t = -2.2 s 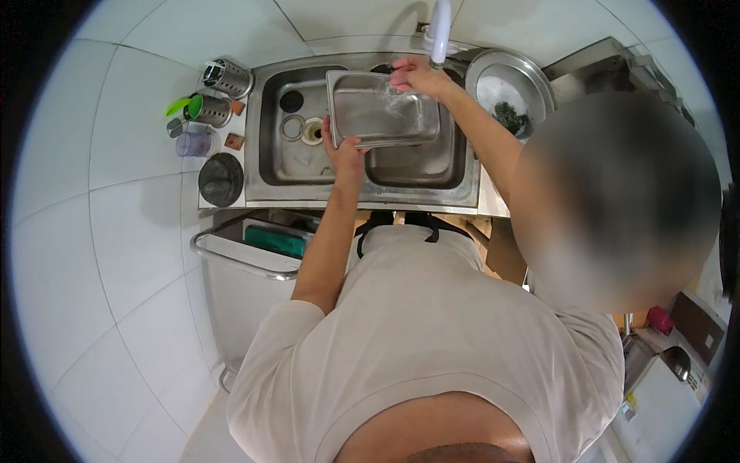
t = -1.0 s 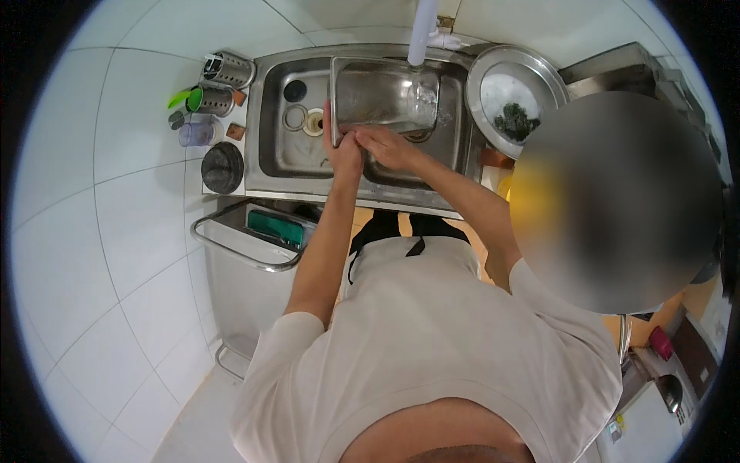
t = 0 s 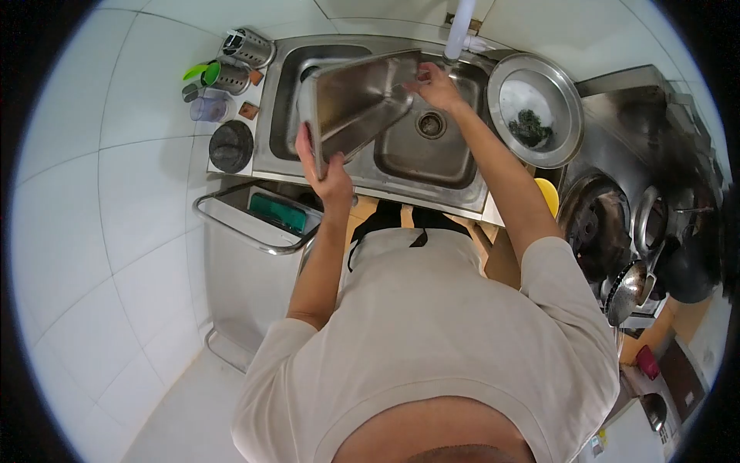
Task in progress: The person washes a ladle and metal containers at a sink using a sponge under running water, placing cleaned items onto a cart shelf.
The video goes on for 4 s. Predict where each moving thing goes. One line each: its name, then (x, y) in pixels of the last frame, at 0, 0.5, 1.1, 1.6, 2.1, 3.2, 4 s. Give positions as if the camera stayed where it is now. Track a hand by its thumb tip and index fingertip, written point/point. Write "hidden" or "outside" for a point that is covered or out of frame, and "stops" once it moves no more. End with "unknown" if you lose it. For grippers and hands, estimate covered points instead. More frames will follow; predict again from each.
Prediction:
long rectangular steel pan: (361, 106) (411, 105) (487, 124) (457, 125) (377, 105) (433, 102) (460, 121)
left hand: (335, 156)/(307, 125) (350, 118)/(341, 116) (440, 83)/(443, 79) (388, 113)/(395, 110) (345, 138)/(338, 118) (400, 114)/(397, 105) (404, 121)/(420, 121)
right hand: (407, 83)/(423, 70) (475, 125)/(480, 114) (523, 179)/(551, 145) (518, 149)/(520, 140) (426, 66)/(425, 65) (441, 81)/(444, 77) (496, 140)/(495, 90)

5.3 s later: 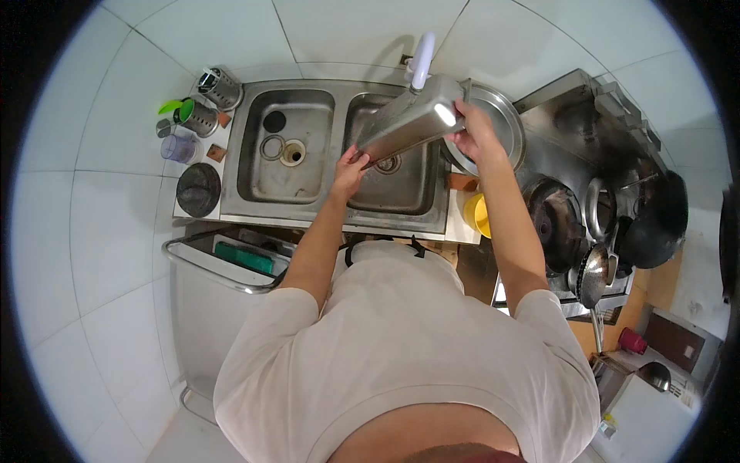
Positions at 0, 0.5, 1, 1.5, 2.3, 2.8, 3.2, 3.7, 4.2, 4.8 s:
long rectangular steel pan: (409, 120) (443, 147) (495, 146) (502, 145) (465, 160) (455, 163) (449, 178) (445, 188) (451, 196) (404, 307)
left hand: (364, 153)/(361, 145) (380, 139)/(389, 137) (413, 110)/(416, 121) (445, 71)/(444, 75) (420, 98)/(424, 107) (374, 167)/(383, 168) (379, 151)/(396, 154) (367, 158)/(386, 162) (370, 149)/(388, 152) (338, 307)/(343, 299)
right hand: (456, 100)/(447, 106) (509, 148)/(497, 155) (545, 179)/(529, 176) (551, 180)/(533, 177) (509, 181)/(509, 180) (480, 190)/(488, 185) (486, 198)/(491, 196) (497, 204)/(494, 201) (498, 237)/(500, 228) (479, 290)/(464, 264)

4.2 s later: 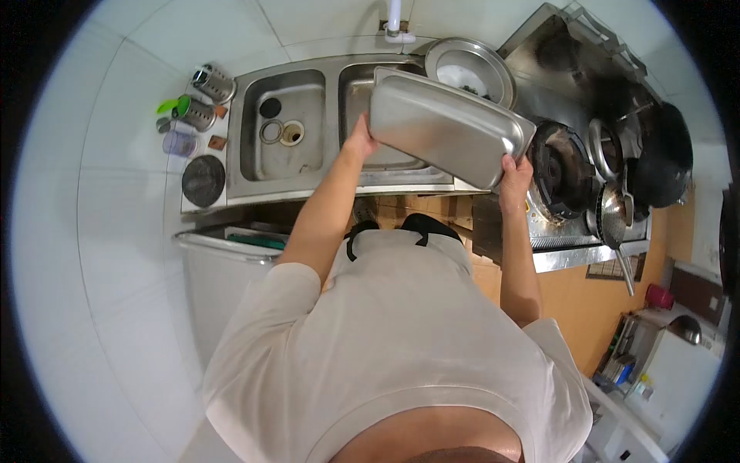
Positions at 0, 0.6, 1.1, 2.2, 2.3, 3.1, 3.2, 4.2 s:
long rectangular steel pan: (449, 128) (422, 251) (361, 322) (310, 294) (309, 296) (311, 296) (311, 295) (307, 289)
stack of metal trays: hidden hidden (298, 330) (259, 279) stops
left hand: (363, 103)/(382, 107) (353, 264)/(357, 257) (336, 356)/(335, 344) (269, 311)/(259, 308) stops
right hand: (502, 152)/(502, 146) (496, 218)/(476, 195) (386, 320)/(383, 305) (321, 279)/(316, 267) (321, 281)/(314, 270) (319, 284)/(312, 266) (319, 285)/(312, 266) (313, 279)/(307, 261)

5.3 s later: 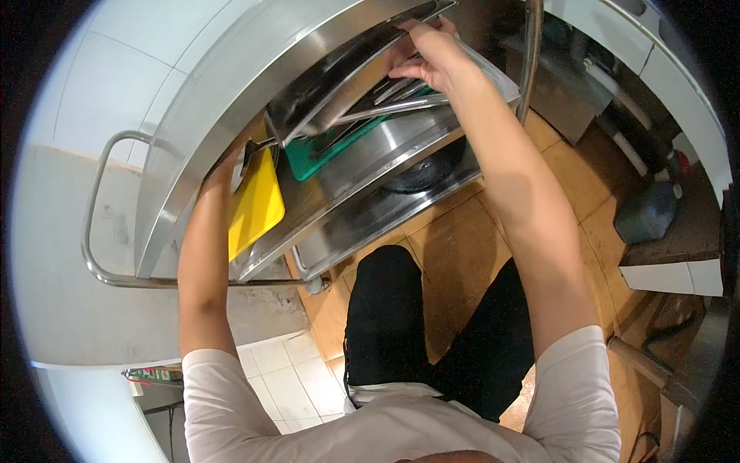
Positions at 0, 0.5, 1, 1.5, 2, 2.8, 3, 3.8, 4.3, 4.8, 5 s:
long rectangular steel pan: (353, 79) (332, 74) (351, 59) hidden hidden hidden hidden hidden hidden hidden hidden
stack of metal trays: (358, 104) (343, 90) (363, 75) (399, 43) hidden hidden hidden hidden hidden hidden hidden
left hand: (261, 99)/(253, 88) (276, 93)/(263, 81) (306, 92)/(293, 82) (348, 131)/(351, 92) unknown
right hand: (394, 24)/(422, 23) (362, 23)/(376, 20) (440, 66)/(448, 58) (628, 160)/(633, 138) unknown

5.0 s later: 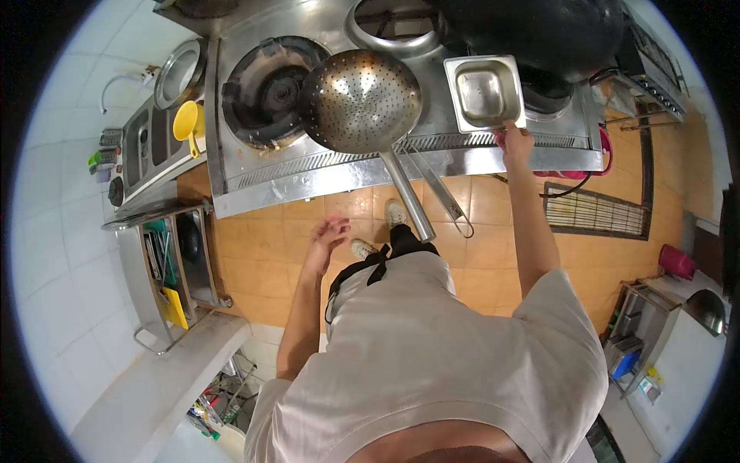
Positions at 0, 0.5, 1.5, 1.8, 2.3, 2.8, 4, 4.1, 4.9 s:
small square steel pan: (484, 94) (307, 186) (272, 245) (266, 244) (265, 244) (260, 245) (162, 280) (157, 276) (130, 194)
large perforated steel skimmer: (361, 101) (361, 101) (358, 101) (360, 103) (354, 96) (362, 102) (130, 200) (129, 200) (130, 149)
strainer with wire loop handle: (443, 193) (443, 193) (437, 194) (429, 200) (414, 209) (429, 219) (201, 210) (191, 194) (167, 154)
round steel pot: hidden hidden hidden hidden (371, 128) (379, 127) (159, 196) (157, 196) (159, 159)
left hand: (337, 226)/(339, 214) (308, 222)/(306, 203) (272, 271)/(275, 257) (268, 269)/(271, 256) (268, 271)/(272, 260) (260, 271)/(264, 262) (170, 293)/(174, 283) (164, 289)/(167, 279) (131, 204)/(139, 194)
right hand: (504, 120)/(504, 124) (358, 204)/(357, 193) (404, 130)/(406, 124) (404, 134)/(415, 126) (395, 129)/(395, 135) (406, 137)/(407, 138) (162, 186)/(159, 180) (158, 183)/(155, 175) (162, 145)/(165, 137)

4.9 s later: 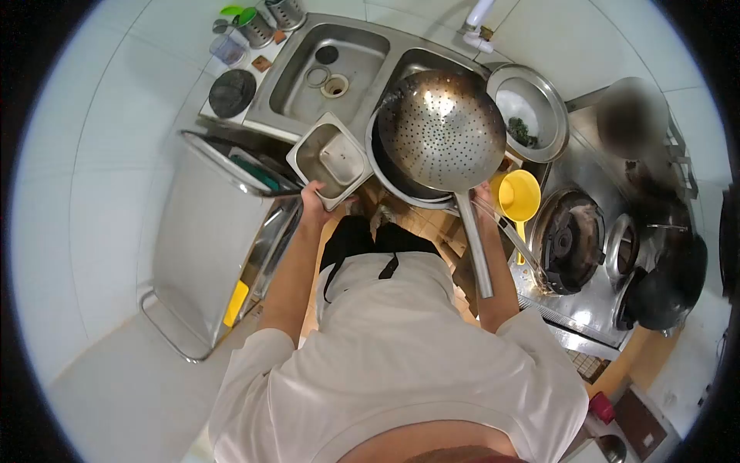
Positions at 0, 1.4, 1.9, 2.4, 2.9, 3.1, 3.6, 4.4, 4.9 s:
small square steel pan: (330, 161) (344, 91) (373, 73) (400, 76) (417, 91) (428, 90) (437, 83) (438, 79) (436, 66)
large perforated steel skimmer: (442, 131) (435, 57) (427, 105) stops
strainer with wire loop handle: (517, 241) (468, 191) (463, 183) stops
round steel pot: (416, 160) (422, 114) hidden hidden hidden hidden hidden hidden hidden
left hand: (322, 182)/(335, 169) (331, 102)/(340, 105) (354, 85)/(363, 87) (383, 87)/(387, 82) (397, 99)/(404, 96) (406, 98)/(411, 83) (415, 94)/(415, 72) (416, 92)/(424, 73) (414, 60)/(419, 60)
right hand: (469, 177)/(472, 165) (453, 145)/(450, 142) (440, 207)/(437, 205) (488, 43)/(493, 35) (438, 51)/(440, 54) (431, 50)/(432, 52) (441, 98)/(441, 93) (432, 97)/(421, 95) (438, 63)/(430, 62)

